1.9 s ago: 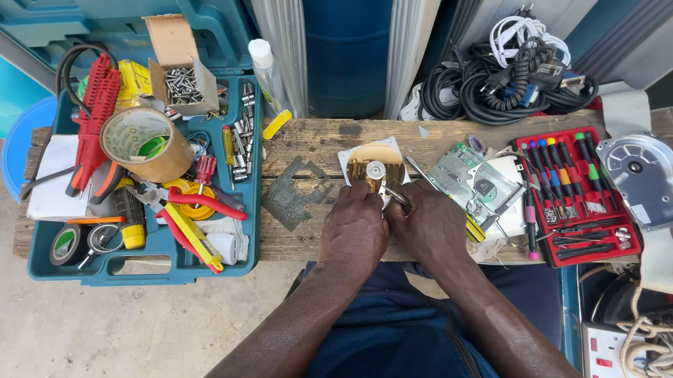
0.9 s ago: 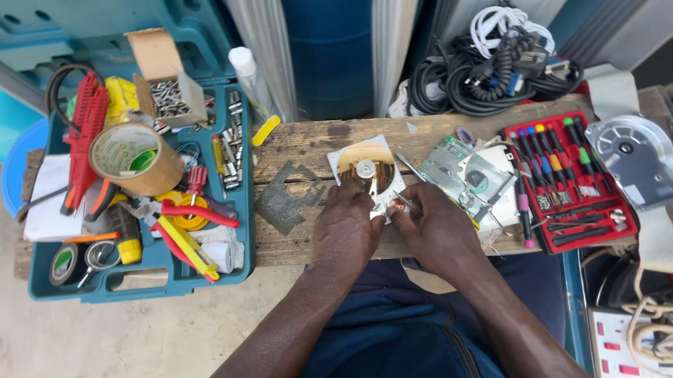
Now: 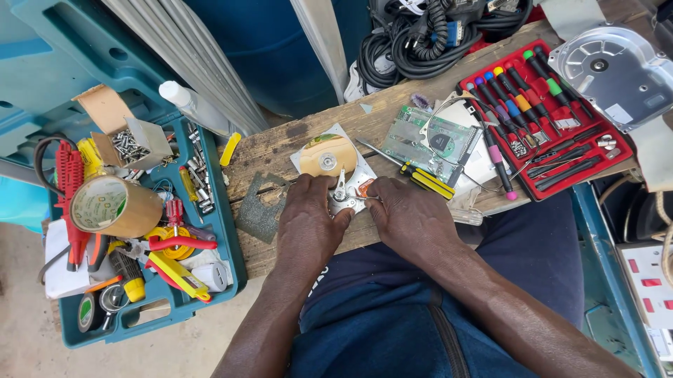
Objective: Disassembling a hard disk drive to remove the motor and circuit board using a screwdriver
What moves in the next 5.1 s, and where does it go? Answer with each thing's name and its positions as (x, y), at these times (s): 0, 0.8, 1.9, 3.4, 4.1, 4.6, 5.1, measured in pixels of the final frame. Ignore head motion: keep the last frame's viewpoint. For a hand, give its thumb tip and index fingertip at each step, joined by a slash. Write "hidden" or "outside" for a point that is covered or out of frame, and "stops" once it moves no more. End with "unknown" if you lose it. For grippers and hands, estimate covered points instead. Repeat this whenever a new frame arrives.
left hand: (352, 211)/(335, 184) (351, 209)/(342, 187) (353, 209)/(337, 187) (352, 209)/(342, 187) (352, 212)/(343, 185) (351, 209)/(343, 171) (352, 210)/(345, 166)
right hand: (368, 199)/(376, 197) (371, 197)/(377, 200) (369, 194)/(372, 194) (371, 194)/(374, 197) (366, 190)/(378, 204) (367, 197)/(374, 213) (368, 199)/(370, 208)

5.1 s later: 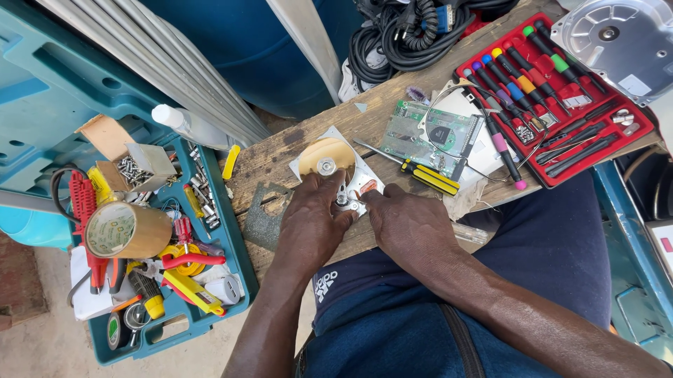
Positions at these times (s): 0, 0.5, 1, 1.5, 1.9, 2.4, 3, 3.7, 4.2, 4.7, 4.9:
clear-handled screwdriver: (425, 217) (424, 219) (422, 222) (423, 216) (411, 205) (423, 208) (433, 230) (423, 233) stops
left hand: (354, 216)/(343, 171) (353, 212)/(348, 172) (352, 214)/(347, 174) (351, 214)/(348, 173) (347, 216)/(348, 176) (356, 213)/(358, 191) (355, 207)/(358, 201) (357, 208)/(351, 189) stops
right hand: (368, 203)/(372, 212) (370, 204)/(368, 209) (374, 207)/(366, 211) (372, 207)/(368, 205) (373, 191)/(367, 191) (397, 209)/(391, 199) (405, 197)/(399, 213) (398, 220)/(396, 219) (395, 216)/(391, 215) (391, 218)/(392, 217) (388, 219)/(389, 219)

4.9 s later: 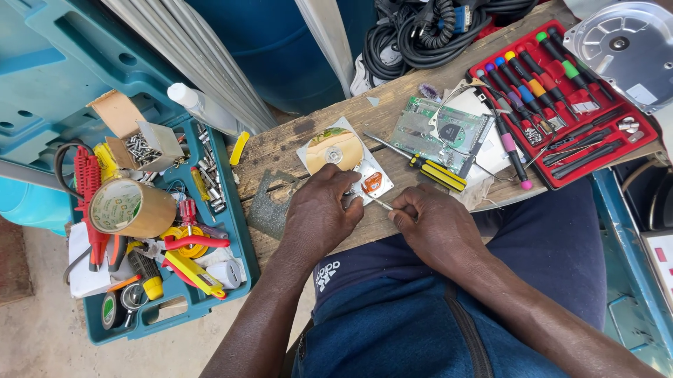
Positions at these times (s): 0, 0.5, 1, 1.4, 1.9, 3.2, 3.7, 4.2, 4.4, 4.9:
clear-handled screwdriver: (423, 226) (415, 231) (413, 230) (408, 229) (408, 229) (429, 212) (424, 214) (421, 211) (419, 211) (439, 208)
left hand: (359, 197)/(359, 176) (362, 196)/(364, 184) (360, 196)/(365, 185) (358, 197)/(361, 170) (358, 197)/(362, 176) (365, 185)/(366, 173) (367, 186)/(366, 174) (367, 189)/(363, 165) (367, 187)/(361, 164) (367, 181)/(363, 169)
right hand: (394, 211)/(395, 211) (389, 212)/(393, 213) (391, 211)/(395, 210) (392, 209)/(393, 207) (392, 209)/(393, 207) (401, 195)/(398, 199) (397, 195)/(399, 197) (396, 194)/(393, 196) (399, 193)/(393, 198) (395, 190)/(403, 193)

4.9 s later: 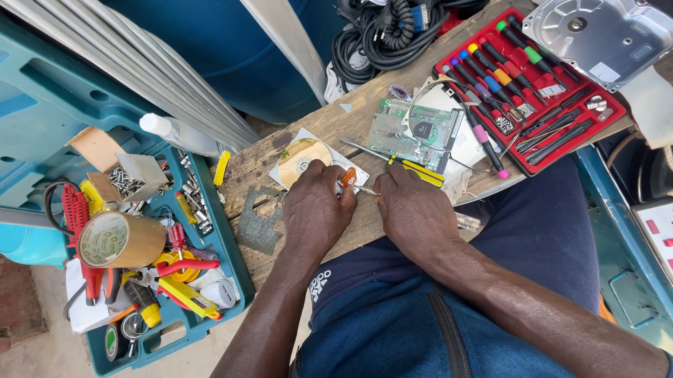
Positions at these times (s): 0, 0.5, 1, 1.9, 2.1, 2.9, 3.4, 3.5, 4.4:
open hard disk drive: (317, 169) (321, 170) (327, 175) (326, 182) (327, 182) (323, 183) (324, 180) (325, 178) (326, 192)
clear-handled screwdriver: (420, 207) (419, 209) (416, 218) (406, 215) (408, 210) (396, 197) (387, 190) (388, 188) (445, 184)
yellow and black screwdriver: (395, 162) (395, 162) (395, 162) (395, 162) (395, 162) (395, 162) (395, 162) (395, 162) (411, 170)
left hand: (347, 188)/(343, 176) (350, 193)/(346, 181) (349, 212)/(351, 194) (328, 196)/(338, 189) (328, 194)/(336, 186) (303, 192)/(310, 181) (346, 214)/(302, 198) (348, 211)/(307, 198) (327, 226)/(290, 188)
right hand: (374, 194)/(384, 196) (389, 195)/(392, 200) (383, 211)/(390, 214) (378, 205)/(385, 205) (382, 204)/(386, 203) (368, 193)/(368, 182) (363, 188)/(362, 184) (363, 182)/(360, 181) (413, 197)/(419, 167)

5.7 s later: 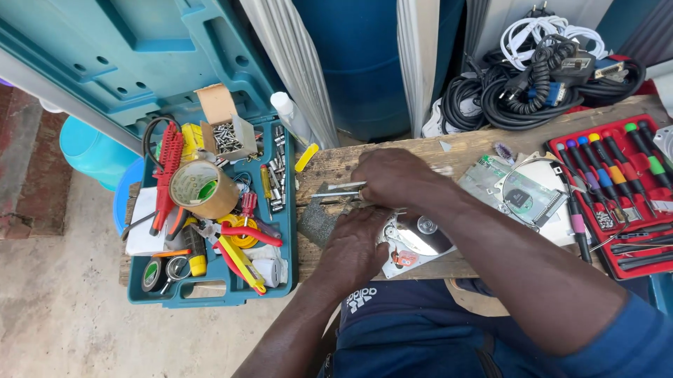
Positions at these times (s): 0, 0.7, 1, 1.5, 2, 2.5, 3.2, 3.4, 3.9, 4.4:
open hard disk drive: (413, 235) (437, 226) (426, 226) (426, 227) (421, 228) (417, 233) stops
clear-handled screwdriver: (389, 192) (473, 292) (457, 284) (462, 282) (506, 230) (446, 179) (430, 180) (430, 180) (438, 174) (444, 170)
left hand: (387, 246)/(396, 207) (409, 248)/(396, 252) (395, 253)/(395, 257) (404, 252)/(394, 262) (393, 254)/(390, 259) (401, 256)/(398, 244) (411, 265)/(396, 243) (413, 267)/(398, 246) (377, 252)/(366, 222) (377, 245)/(378, 222)
right hand: (361, 196)/(362, 192) (479, 262)/(456, 236) (457, 279)/(437, 253) (470, 271)/(458, 253) (471, 224)/(454, 218) (421, 196)/(419, 201) (406, 201)/(401, 216) (408, 201)/(401, 213) (409, 203)/(406, 196) (418, 184)/(414, 187)

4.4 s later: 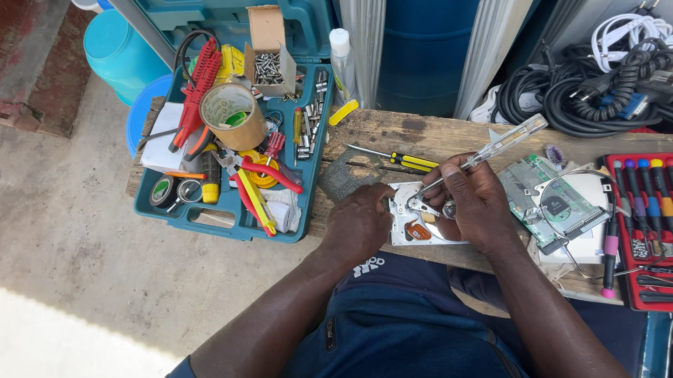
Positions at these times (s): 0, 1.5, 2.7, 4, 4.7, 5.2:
open hard disk drive: (433, 213) (430, 213) (434, 214) (462, 202) (459, 207) (455, 206)
clear-handled screwdriver: (484, 154) (473, 173) (510, 163) (613, 185) (612, 213) (604, 216)
left hand: (388, 217)/(394, 194) (392, 216)/(393, 193) (397, 217)/(392, 192) (428, 214)/(417, 192) (417, 212)/(412, 194) (412, 207)/(406, 189)
right hand: (451, 163)/(445, 165) (437, 182)/(424, 188) (480, 167)/(468, 171) (585, 190)/(556, 192) (581, 220)/(551, 221) (569, 218)/(542, 223)

